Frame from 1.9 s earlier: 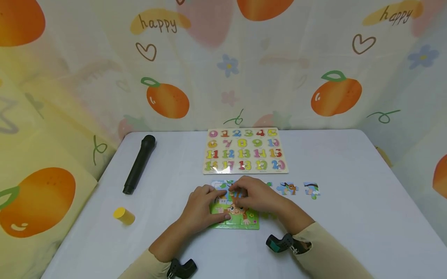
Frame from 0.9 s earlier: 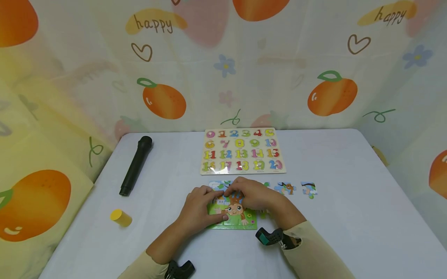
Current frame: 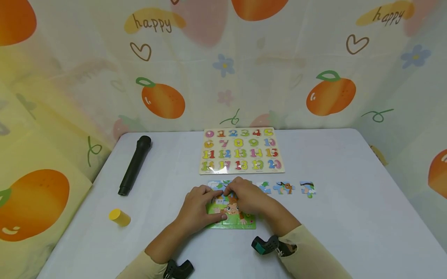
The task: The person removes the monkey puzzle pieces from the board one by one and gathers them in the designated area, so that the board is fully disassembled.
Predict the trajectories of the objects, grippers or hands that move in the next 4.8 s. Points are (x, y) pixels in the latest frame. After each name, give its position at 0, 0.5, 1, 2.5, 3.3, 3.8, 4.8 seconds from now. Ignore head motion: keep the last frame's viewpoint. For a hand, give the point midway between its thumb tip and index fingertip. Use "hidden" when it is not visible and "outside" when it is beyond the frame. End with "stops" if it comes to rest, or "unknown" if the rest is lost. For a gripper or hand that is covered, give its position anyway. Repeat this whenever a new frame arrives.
jigsaw piece with monkey's body and half face: (230, 205) (230, 203) (229, 202) (265, 203) (286, 208) stops
right hand: (227, 199) (227, 198) (223, 194) (254, 188) (279, 199) (281, 200) (283, 201)

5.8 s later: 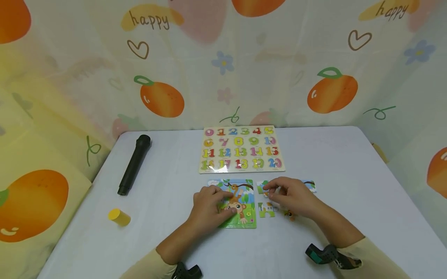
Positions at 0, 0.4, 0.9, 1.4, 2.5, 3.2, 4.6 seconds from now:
jigsaw piece with monkey's eye and ear: (245, 203) (245, 203) (245, 203) (242, 203) (244, 203) (247, 203) (307, 209)
right hand: (262, 193) (247, 193) (236, 196) (235, 200) (237, 198) (245, 197) (301, 202)

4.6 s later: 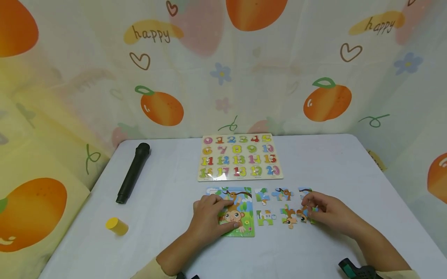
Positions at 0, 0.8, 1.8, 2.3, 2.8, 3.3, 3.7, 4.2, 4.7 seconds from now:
left hand: (232, 213) (233, 213) (230, 212) (216, 215) (204, 215) stops
right hand: (299, 208) (304, 210) (304, 208) (288, 208) (256, 212) (228, 213) (211, 213) (210, 221) (215, 218)

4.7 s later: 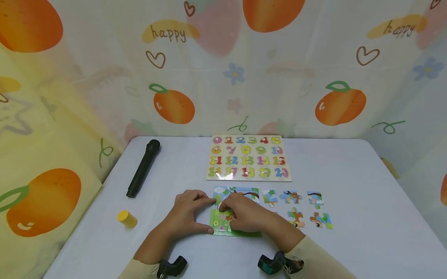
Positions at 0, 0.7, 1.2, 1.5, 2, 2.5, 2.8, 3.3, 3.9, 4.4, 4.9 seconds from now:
green corner jigsaw piece with flowers: (221, 222) (221, 222) (221, 222) (220, 221) (222, 221) (230, 218) (243, 220) (263, 227) (277, 240) (276, 242) (276, 243)
right hand: (223, 216) (222, 215) (220, 216) (219, 214) (219, 212) (228, 209) (239, 211) (259, 217) (273, 231) (272, 233) (271, 235)

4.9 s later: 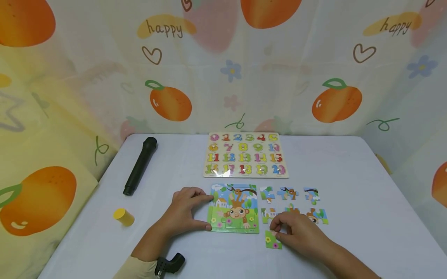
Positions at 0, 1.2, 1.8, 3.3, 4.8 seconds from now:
left hand: (209, 212) (223, 215) stops
right hand: (268, 231) (250, 211) (228, 210) (235, 218) (228, 211)

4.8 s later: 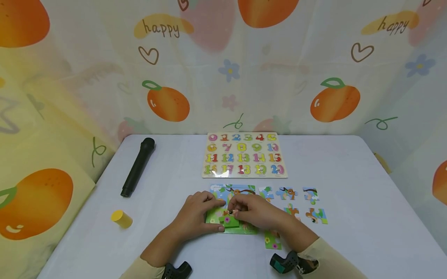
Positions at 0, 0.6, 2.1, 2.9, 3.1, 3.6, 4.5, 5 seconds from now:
green edge jigsaw piece with monkey's chin: (230, 220) (235, 215) (288, 232) (296, 242) stops
left hand: (222, 215) (221, 215) (222, 215) (221, 215) (222, 215) (221, 215) (234, 221) (234, 222)
right hand: (227, 212) (232, 206) (285, 223) (293, 234) (293, 236) (293, 235) (271, 220) (257, 209)

